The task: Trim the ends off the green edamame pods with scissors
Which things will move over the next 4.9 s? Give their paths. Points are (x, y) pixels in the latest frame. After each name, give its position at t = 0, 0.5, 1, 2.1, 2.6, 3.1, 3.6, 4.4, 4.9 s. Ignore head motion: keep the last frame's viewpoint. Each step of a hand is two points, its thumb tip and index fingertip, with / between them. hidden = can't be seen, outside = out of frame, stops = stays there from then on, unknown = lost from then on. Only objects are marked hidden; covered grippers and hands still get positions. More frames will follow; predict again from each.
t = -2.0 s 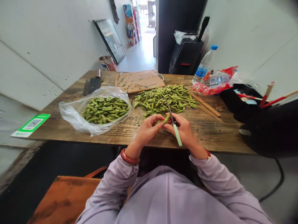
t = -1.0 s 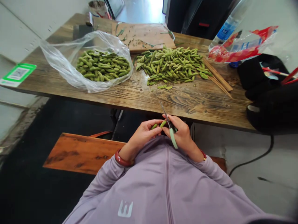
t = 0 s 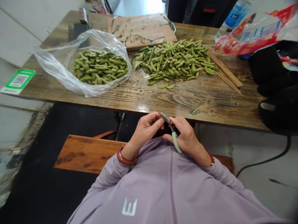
scissors with mint-green handles: (172, 129) (171, 127) (174, 127) (170, 126) (172, 124) (173, 123) (175, 125) (178, 125) (178, 126)
green edamame pods: (161, 119) (161, 115) (158, 111) (158, 114) (159, 114) (142, 107) hidden hidden hidden
left hand: (166, 119)/(167, 122) (166, 116)/(165, 118) (158, 110)/(153, 110) (161, 115)/(157, 116) (163, 115)/(159, 116) (145, 97)/(142, 100) (164, 72)/(167, 69) (153, 83)/(155, 73) (165, 89)/(163, 89)
right hand: (162, 135)/(165, 119) (162, 130)/(163, 117) (162, 132)/(166, 116) (163, 133)/(162, 119) (165, 130)/(163, 119) (166, 129)/(165, 117) (167, 130)/(166, 117) (169, 130)/(169, 117) (169, 130)/(169, 118)

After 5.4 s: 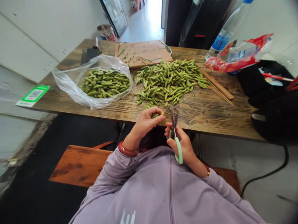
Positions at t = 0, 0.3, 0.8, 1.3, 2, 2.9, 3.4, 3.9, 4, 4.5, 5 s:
green edamame pods: (157, 115) (161, 120) (161, 124) (161, 123) (160, 118) (161, 120) (160, 119) (136, 106) hidden hidden hidden
left hand: (166, 116)/(163, 117) (166, 122)/(167, 123) (167, 124)/(166, 128) (167, 122)/(166, 127) (162, 116)/(158, 116) (165, 119)/(160, 119) (164, 118)/(160, 118) (146, 103)/(145, 108) (150, 105)/(150, 107) (151, 108)/(152, 108) (161, 116)/(160, 117)
right hand: (166, 138)/(167, 125) (162, 140)/(163, 127) (161, 140)/(163, 131) (163, 137)/(164, 134) (163, 139)/(163, 125) (161, 139)/(163, 125) (163, 136)/(163, 126) (164, 137)/(164, 126) (164, 137)/(164, 126) (164, 138)/(164, 126) (161, 139)/(162, 125)

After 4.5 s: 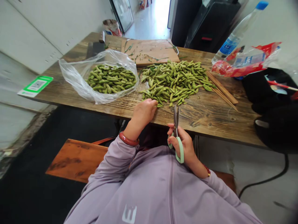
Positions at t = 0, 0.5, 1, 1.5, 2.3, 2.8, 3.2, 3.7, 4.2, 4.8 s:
green edamame pods: hidden (161, 114) (166, 120) (166, 118) (166, 118) (166, 118) (138, 113) hidden hidden hidden
left hand: (155, 107)/(157, 107) (167, 115)/(166, 116) (172, 122)/(171, 126) (173, 120)/(170, 123) (173, 119)/(168, 120) (173, 119)/(168, 120) (143, 100)/(142, 105) (153, 111)/(154, 111) (154, 104)/(155, 105) (156, 102)/(157, 99)

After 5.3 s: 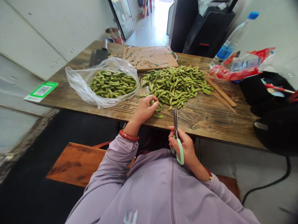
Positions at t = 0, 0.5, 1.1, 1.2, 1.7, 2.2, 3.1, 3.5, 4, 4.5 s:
green edamame pods: (153, 103) (162, 113) (167, 121) (165, 122) (167, 122) (153, 108) hidden hidden hidden hidden
left hand: (158, 103)/(159, 105) (167, 114)/(164, 113) (176, 122)/(171, 123) (175, 123)/(172, 125) (175, 121)/(172, 125) (160, 105)/(160, 108) (159, 91)/(160, 91) (162, 97)/(163, 97) (173, 110)/(172, 108) (172, 112)/(169, 110)

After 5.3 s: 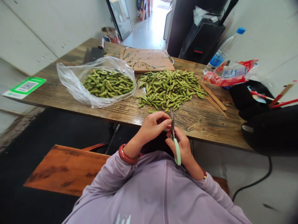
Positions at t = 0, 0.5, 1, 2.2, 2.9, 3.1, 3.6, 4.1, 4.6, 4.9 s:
scissors with mint-green handles: (174, 136) (172, 136) (176, 135) (174, 134) (177, 132) (177, 131) (176, 130) (176, 131) (174, 134) (173, 135)
green edamame pods: (169, 121) (166, 124) (164, 114) (170, 120) hidden hidden hidden hidden hidden hidden
green edamame pods: hidden hidden hidden hidden hidden hidden (150, 102) (161, 109) (165, 110) (169, 115)
left hand: (172, 121)/(171, 123) (169, 124)/(167, 127) (166, 114)/(162, 114) (174, 120)/(169, 120) (154, 104)/(156, 105) (152, 106)/(155, 105) (158, 103)/(157, 105) (165, 106)/(167, 111) (167, 112)/(163, 112) (173, 117)/(166, 117)
right hand: (165, 138)/(166, 128) (164, 138)/(164, 129) (168, 137)/(167, 126) (166, 136)/(165, 129) (170, 132)/(169, 124) (169, 131)/(169, 124) (169, 131)/(169, 123) (168, 132)/(168, 124) (166, 138)/(167, 125) (165, 139)/(165, 126)

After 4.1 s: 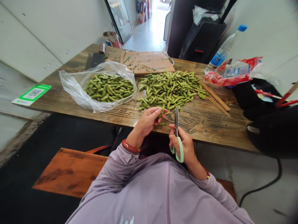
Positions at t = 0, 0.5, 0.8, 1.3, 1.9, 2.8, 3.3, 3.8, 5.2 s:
scissors with mint-green handles: (177, 134) (176, 137) (175, 138) (176, 138) (174, 138) (175, 138) (175, 138) (179, 136) (181, 129)
green edamame pods: (162, 112) (165, 113) (169, 118) (170, 122) (169, 123) (168, 122) (169, 122) (159, 118) hidden
left hand: (165, 109)/(167, 113) (167, 115)/(163, 115) (173, 120)/(167, 120) (171, 123)/(169, 126) (171, 128)/(168, 127) (170, 121)/(165, 123) (171, 122)/(166, 124) (159, 113)/(157, 116) (156, 105)/(157, 104)
right hand: (169, 135)/(169, 127) (168, 141)/(168, 128) (166, 142)/(166, 129) (168, 141)/(168, 130) (167, 140)/(167, 132) (166, 142)/(167, 129) (167, 141)/(167, 132) (170, 138)/(170, 128) (173, 132)/(173, 120)

